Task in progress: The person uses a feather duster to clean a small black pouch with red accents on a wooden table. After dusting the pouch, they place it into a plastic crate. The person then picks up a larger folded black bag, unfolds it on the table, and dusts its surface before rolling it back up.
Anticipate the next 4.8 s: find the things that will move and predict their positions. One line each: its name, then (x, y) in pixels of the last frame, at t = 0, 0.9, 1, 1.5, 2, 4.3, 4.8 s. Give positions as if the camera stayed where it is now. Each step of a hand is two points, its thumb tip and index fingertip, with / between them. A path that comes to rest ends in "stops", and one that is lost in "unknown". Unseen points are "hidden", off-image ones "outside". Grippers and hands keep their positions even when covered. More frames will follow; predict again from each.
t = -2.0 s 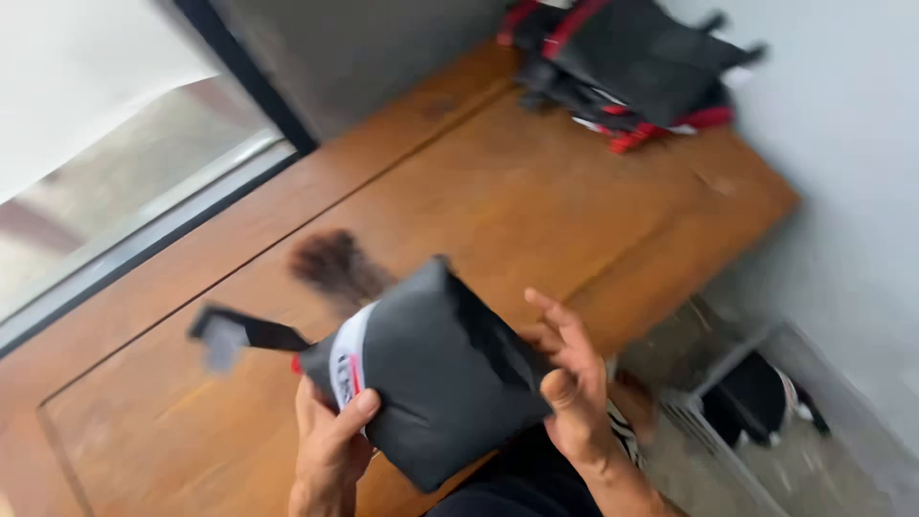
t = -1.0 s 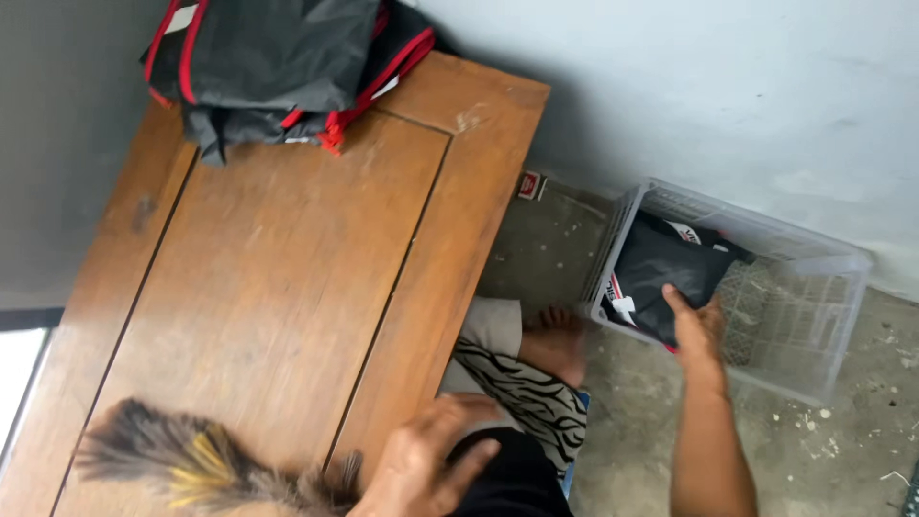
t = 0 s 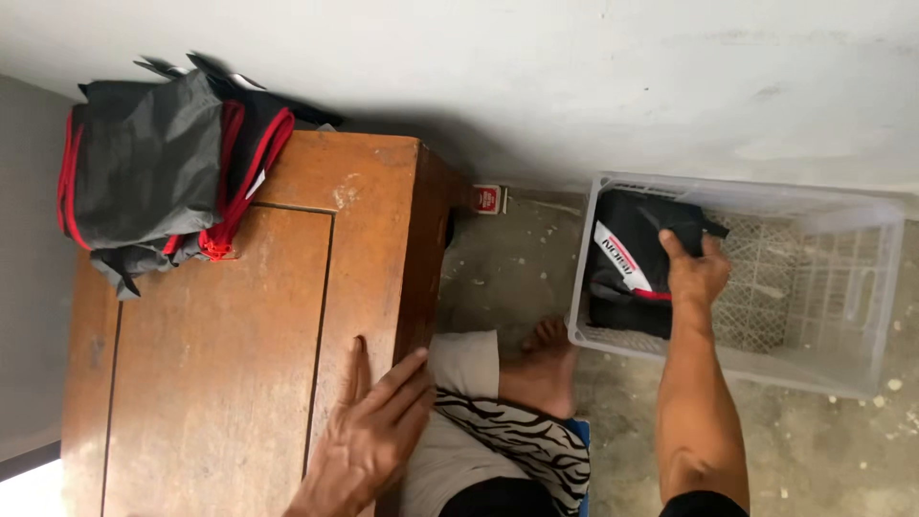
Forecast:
left hand: (416, 416)/(443, 394) (445, 413)/(435, 387) (447, 410)/(437, 385) (404, 437)/(406, 411) (174, 385)/(168, 378) (190, 353)/(187, 349) (195, 354)/(191, 350)
right hand: (663, 229)/(696, 230) (672, 292)/(673, 299) (672, 292)/(673, 300) (678, 299)/(682, 299) (522, 281)/(533, 247) unknown

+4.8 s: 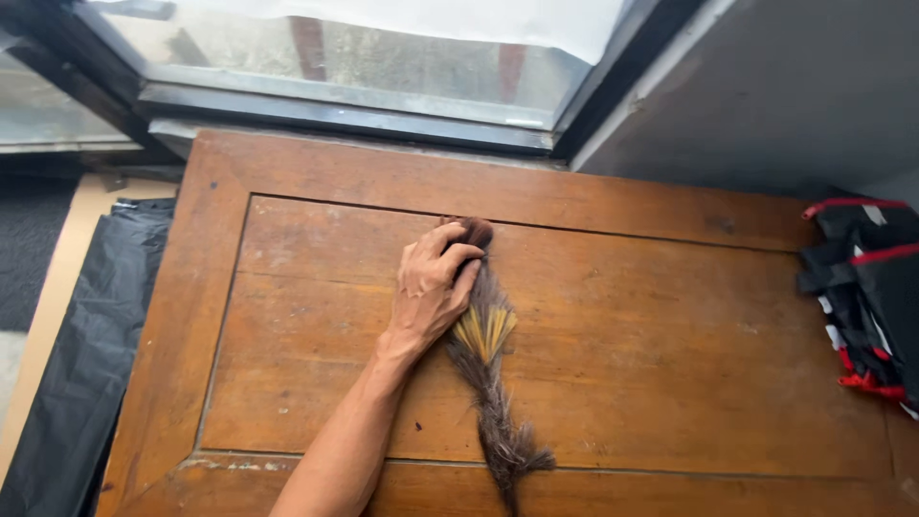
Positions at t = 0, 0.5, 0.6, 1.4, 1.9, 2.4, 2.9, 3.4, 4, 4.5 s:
feather duster: (485, 345) (485, 345) (485, 345) (182, 284) (154, 481) (433, 298) (795, 362) hidden hidden hidden
left hand: (476, 264)/(478, 260) (471, 267)/(475, 259) (464, 267)/(467, 254) (246, 275)/(243, 262) (208, 420)/(208, 376) (442, 416)/(438, 356) (451, 413)/(453, 361) (366, 426)/(376, 434) outside (61, 478)/(66, 466)

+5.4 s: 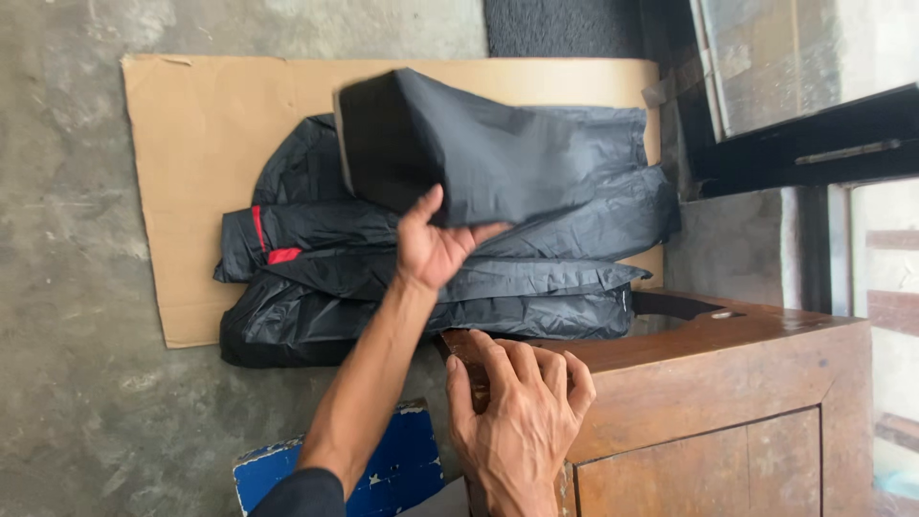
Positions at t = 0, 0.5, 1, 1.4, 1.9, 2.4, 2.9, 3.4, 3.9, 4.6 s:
folded black waterproof fabric with silver stripe: (481, 155) (511, 274) outside outside outside outside outside outside outside outside
left hand: (438, 189)/(466, 176) (473, 394)/(541, 345) outside outside outside outside outside outside outside outside
right hand: (453, 358)/(469, 332) outside/(523, 363) unknown

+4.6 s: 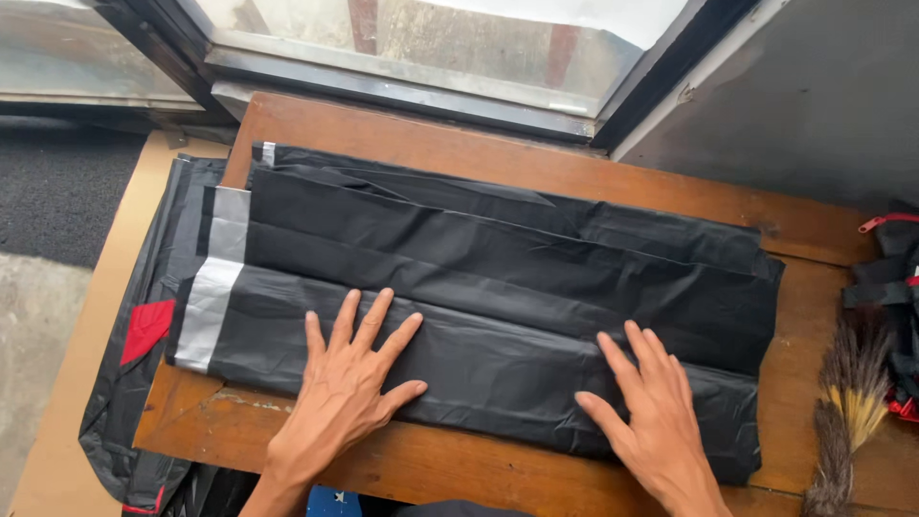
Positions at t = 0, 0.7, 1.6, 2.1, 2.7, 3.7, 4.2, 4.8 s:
feather duster: (850, 414) (851, 424) (546, 314) (674, 279) (586, 273) (567, 263) (598, 266) (628, 282)
folded black waterproof fabric with silver stripe: (481, 304) (471, 301) (401, 298) (405, 287) stops
left hand: (426, 381)/(417, 311) (558, 231)/(553, 222) (502, 233)/(507, 210) (515, 217)/(501, 213) (506, 219)/(503, 209) (515, 211)/(502, 207) (516, 210)/(503, 207) (534, 220)/(521, 218)
right hand: (591, 394)/(610, 335) (803, 511)/(867, 510) (533, 388)/(542, 360) (656, 292)/(684, 275) (584, 302)/(583, 270) (571, 288)/(573, 256) (592, 287)/(601, 258) (625, 301)/(636, 271)

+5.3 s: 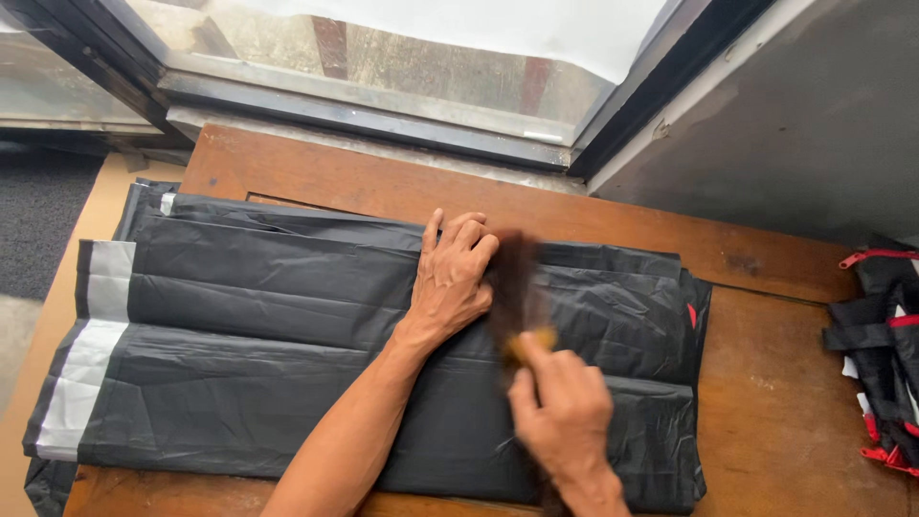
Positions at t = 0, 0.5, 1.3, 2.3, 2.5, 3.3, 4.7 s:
feather duster: (523, 342) (574, 324) (564, 387) (574, 278) (494, 324) (390, 350) (429, 335)
folded black waterproof fabric with silver stripe: (376, 352) (376, 352) (489, 370) (443, 362) (430, 363) (429, 345) (431, 358)
left hand: (498, 268)/(490, 262) (499, 265)/(495, 260) (545, 280)/(566, 269) (414, 262)/(413, 243) (406, 264)/(405, 244) (279, 223)/(274, 213) (349, 268)/(347, 239)
right hand: (540, 363)/(533, 334) (576, 349)/(582, 317) (568, 418)/(574, 383) (577, 323)/(570, 283) (494, 354)/(496, 313) (390, 383)/(398, 337) (420, 387)/(423, 331)

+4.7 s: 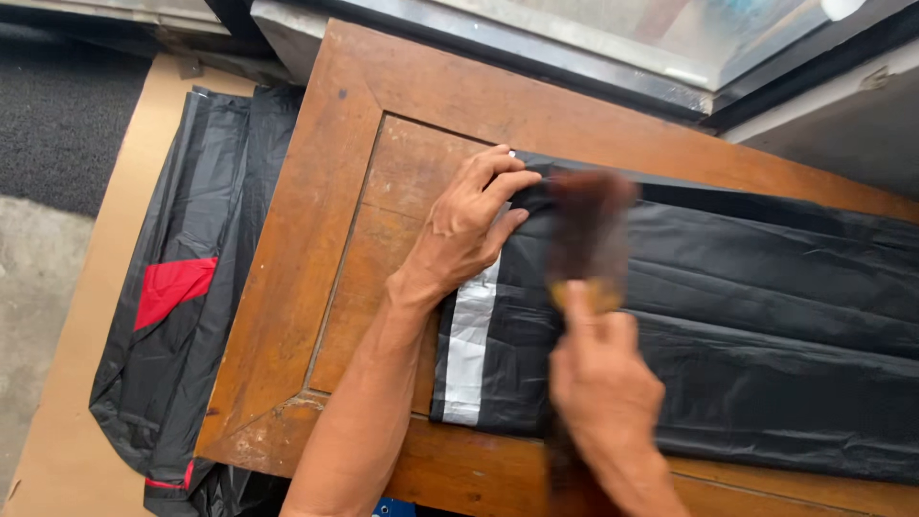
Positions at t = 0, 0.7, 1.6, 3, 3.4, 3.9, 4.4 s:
feather duster: (586, 292) (672, 280) (841, 309) (630, 301) (845, 317) (596, 421) (607, 393)
folded black waterproof fabric with silver stripe: (682, 323) (778, 329) stops
left hand: (522, 210)/(535, 177) (533, 201)/(544, 189) (534, 199)/(540, 190) (576, 215)/(592, 169) (566, 214)/(576, 170) (611, 243)/(604, 191) (633, 253)/(627, 184)
right hand: (570, 345)/(582, 287) (652, 319)/(659, 273) (803, 331)/(830, 297) (643, 349)/(640, 305) (830, 362)/(838, 319) (616, 457)/(608, 429) (641, 446)/(613, 413)

